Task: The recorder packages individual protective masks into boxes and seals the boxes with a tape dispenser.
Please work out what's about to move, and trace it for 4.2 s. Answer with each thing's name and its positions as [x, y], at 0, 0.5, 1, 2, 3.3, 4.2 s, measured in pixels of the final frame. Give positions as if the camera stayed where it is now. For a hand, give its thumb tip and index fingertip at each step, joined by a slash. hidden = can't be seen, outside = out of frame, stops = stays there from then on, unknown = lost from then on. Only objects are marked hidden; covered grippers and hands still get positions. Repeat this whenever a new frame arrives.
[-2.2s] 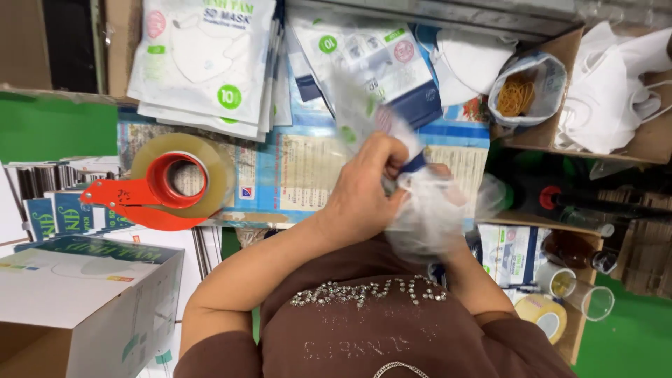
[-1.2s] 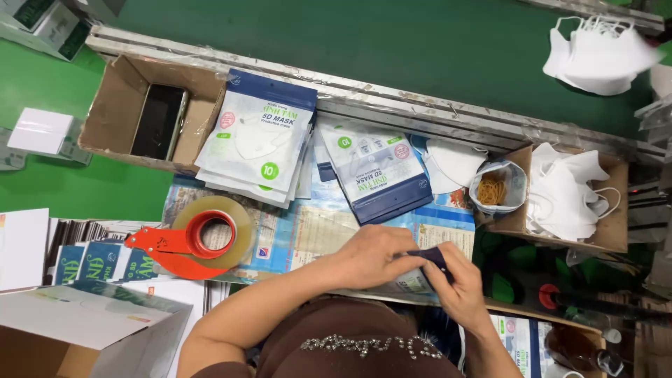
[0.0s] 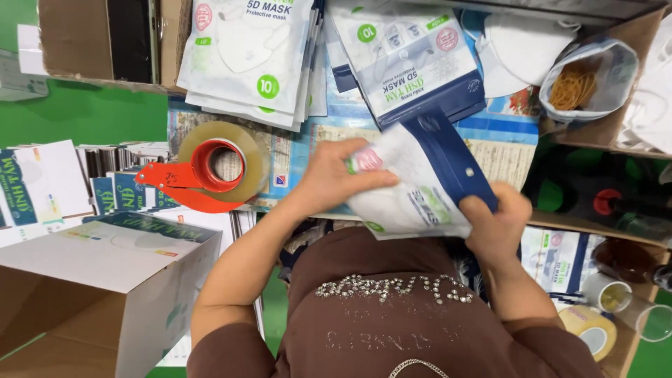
5D mask pouch: [420, 181] [240, 32] [237, 40] hidden hidden hidden
stack of filled mask pouches: [250, 55] [250, 55] [309, 39] [390, 185] outside [147, 314]
left hand: [389, 181]/[384, 163] [227, 30]/[186, 6] [227, 41]/[182, 13] [338, 183]/[340, 151] outside [153, 269]/[178, 273]
right hand: [468, 197]/[471, 188] [359, 33]/[352, 17] [296, 64]/[296, 58] [391, 187]/[390, 154] [354, 165]/[347, 155] [349, 177]/[343, 168]

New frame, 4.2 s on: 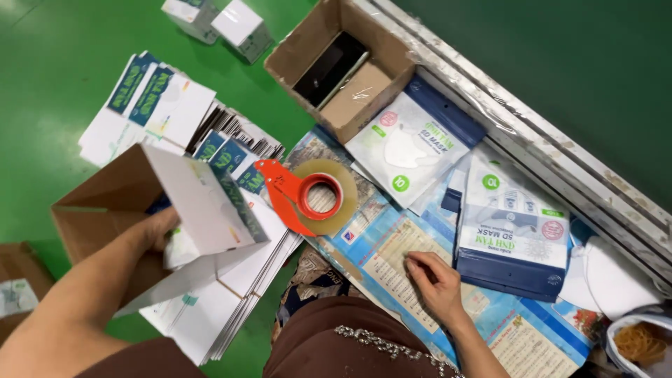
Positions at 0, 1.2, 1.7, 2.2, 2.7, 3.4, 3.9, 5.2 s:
stack of filled mask pouches: [176, 236] hidden hidden hidden hidden hidden [187, 197] [187, 197]
bunch of white masks: hidden outside [443, 273] [459, 289] [454, 294] [445, 314] [553, 300] [547, 313]
5D mask pouch: [512, 226] [512, 226] [512, 226] [512, 226] [512, 226] [512, 226] [524, 201] [523, 204]
left hand: [197, 207]/[208, 224] [360, 216]/[352, 166] [441, 275]/[458, 251] [440, 297]/[459, 262] [443, 311]/[459, 287] [450, 310]/[471, 296] [495, 237]/[509, 223] [521, 250]/[520, 247]
right hand: [409, 264]/[408, 254] outside [436, 289]/[465, 260] [465, 314]/[482, 283] [446, 306]/[472, 292] [441, 309]/[466, 284] [530, 288]/[534, 273] [506, 293]/[561, 291]

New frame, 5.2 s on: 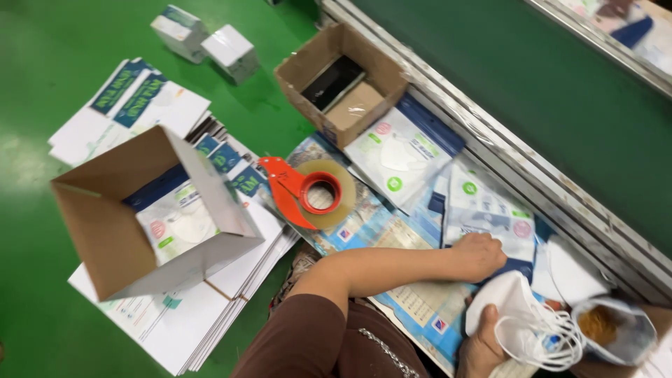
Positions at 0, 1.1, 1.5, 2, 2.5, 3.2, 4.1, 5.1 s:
bunch of white masks: [520, 320] [542, 295] [564, 323] [534, 336] hidden hidden hidden hidden
5D mask pouch: [491, 223] [491, 226] [495, 244] [485, 277] [479, 327] [476, 293] [466, 148] [498, 155]
left hand: [492, 264]/[490, 261] [502, 256]/[499, 254] [501, 297]/[502, 288] [497, 341]/[513, 321] [490, 334]/[486, 318] [495, 283]/[492, 273] [429, 173]/[437, 151] [444, 247]/[445, 219]
right hand: [484, 302]/[530, 299] [502, 292]/[502, 281] [511, 312]/[501, 297] [493, 328]/[509, 312] [506, 339]/[526, 331] [475, 344]/[476, 342] [474, 285]/[482, 274] [582, 189]/[625, 178]

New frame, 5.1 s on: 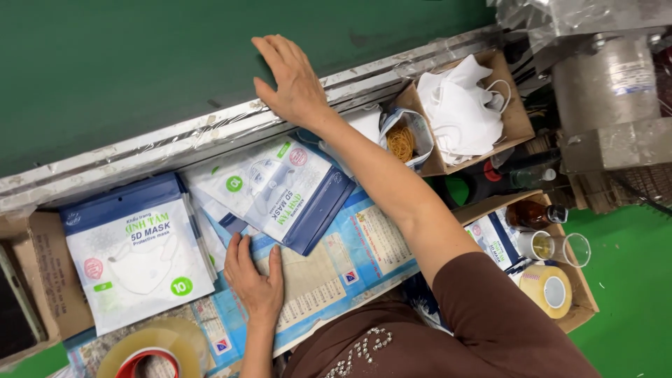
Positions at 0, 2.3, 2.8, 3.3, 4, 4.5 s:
bunch of white masks: hidden [338, 202] [319, 201] [306, 200] [335, 240] [328, 240]
right hand: [259, 82]/[258, 38] [348, 241]/[326, 209] [334, 230]/[328, 190] [336, 213]/[337, 178] [364, 271]/[358, 210] [364, 299]/[359, 215]

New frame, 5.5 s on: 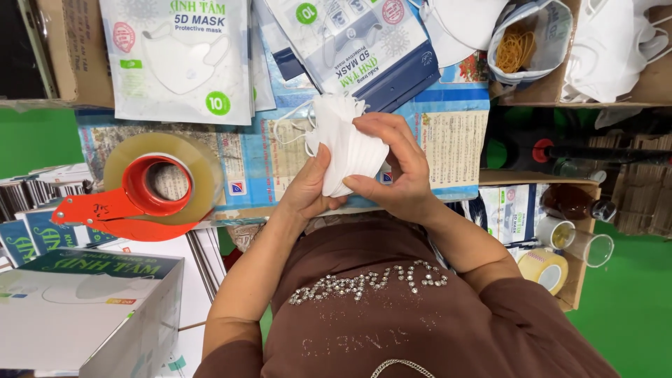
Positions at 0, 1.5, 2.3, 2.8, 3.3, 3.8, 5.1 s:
bunch of white masks: [346, 145] [325, 137] [323, 137] [323, 136] [319, 139] [326, 133] [457, 105]
single white mask: [462, 26] outside [460, 13] outside [451, 56] [358, 132] hidden
5D mask pouch: [357, 50] [357, 50] [357, 50] [357, 50] [357, 50] [357, 50] [350, 35]
left hand: [317, 145]/[353, 145] [325, 151]/[322, 139] [323, 152]/[322, 140] [323, 152]/[323, 139] [321, 152]/[320, 141] [342, 181]/[334, 151] [370, 90]/[370, 88]
right hand: [348, 182]/[361, 124] [473, 35]/[468, 8] [462, 68]/[457, 29] [531, 3]/outside [458, 90]/[466, 50] [350, 163]/[339, 147] [428, 115]/[415, 106]

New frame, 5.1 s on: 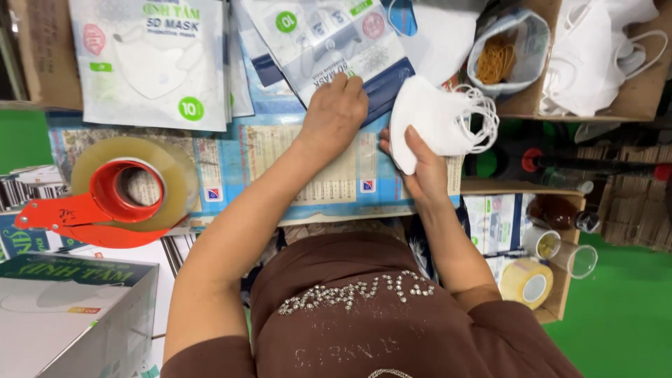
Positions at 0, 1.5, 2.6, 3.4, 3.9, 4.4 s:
5D mask pouch: [336, 53] [348, 70] [325, 227] [361, 203] [343, 183] [194, 63]
left hand: [356, 104]/[355, 103] [379, 148]/[373, 132] [376, 209]/[376, 192] [373, 192]/[350, 193] [331, 160]/[312, 164] [165, 36]/[109, 8]
right hand: [412, 130]/[400, 120] [391, 132]/[377, 116] [351, 214]/[340, 201] [374, 191]/[371, 184] [382, 203]/[381, 197] [246, 40]/[254, 30]

